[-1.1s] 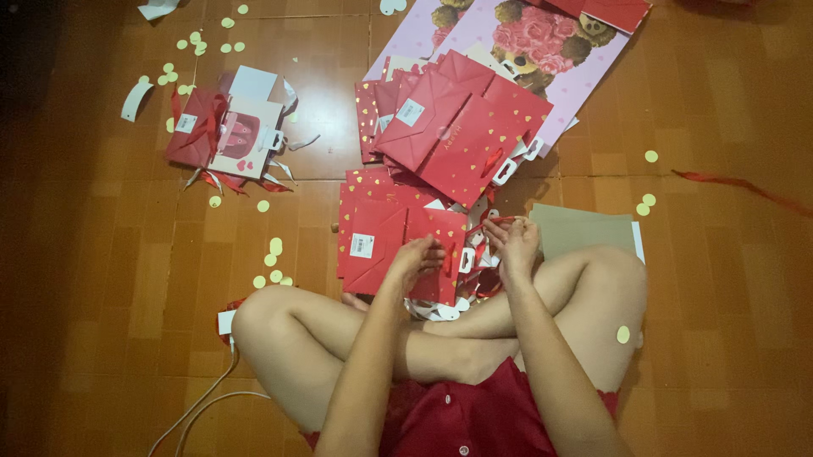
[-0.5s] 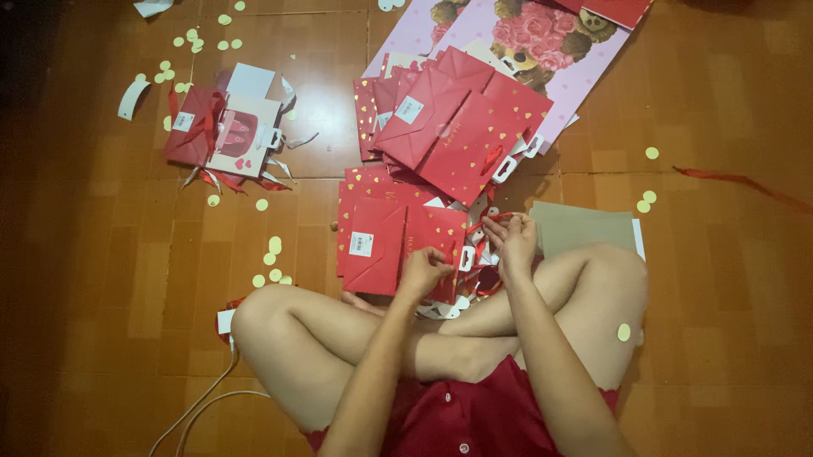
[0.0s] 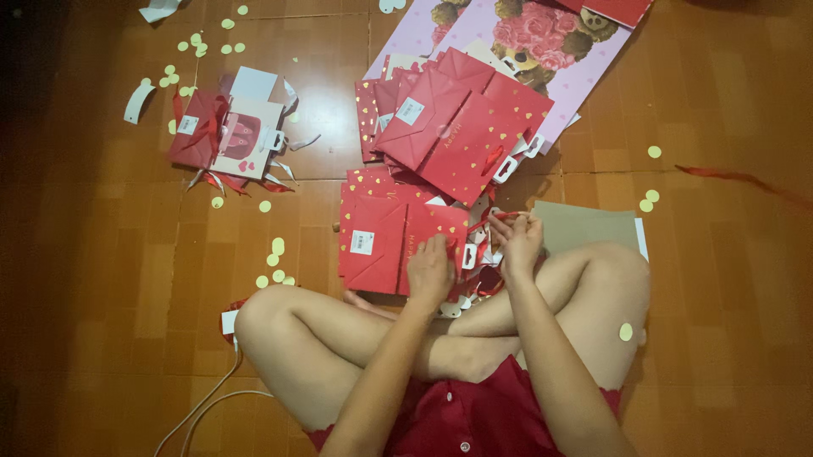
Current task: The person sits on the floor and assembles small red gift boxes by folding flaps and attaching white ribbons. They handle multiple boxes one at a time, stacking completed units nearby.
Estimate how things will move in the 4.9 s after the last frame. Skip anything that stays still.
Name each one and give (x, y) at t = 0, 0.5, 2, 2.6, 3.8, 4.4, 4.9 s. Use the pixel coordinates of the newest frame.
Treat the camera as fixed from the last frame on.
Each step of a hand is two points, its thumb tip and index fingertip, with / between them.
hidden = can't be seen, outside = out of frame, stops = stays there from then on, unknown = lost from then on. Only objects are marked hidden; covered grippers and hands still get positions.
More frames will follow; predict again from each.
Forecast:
red gift bag with gold hearts: (404, 248) (406, 246) (420, 231) (467, 115) stops
red gift bag with gold hearts: hidden hidden (370, 224) (370, 224) (384, 224) (336, 211) (386, 228)
left hand: (450, 255)/(444, 243) (467, 273)/(445, 248) (464, 271)/(459, 244) (462, 260)/(434, 219) (417, 252)/(414, 234) (395, 245)/(394, 228) (455, 247)/(432, 232)
right hand: (525, 209)/(519, 210) (549, 208)/(544, 207) (476, 226)/(465, 223) (501, 208)/(508, 188) (480, 205)/(472, 198) (452, 232)/(453, 228) (455, 260)/(445, 248)

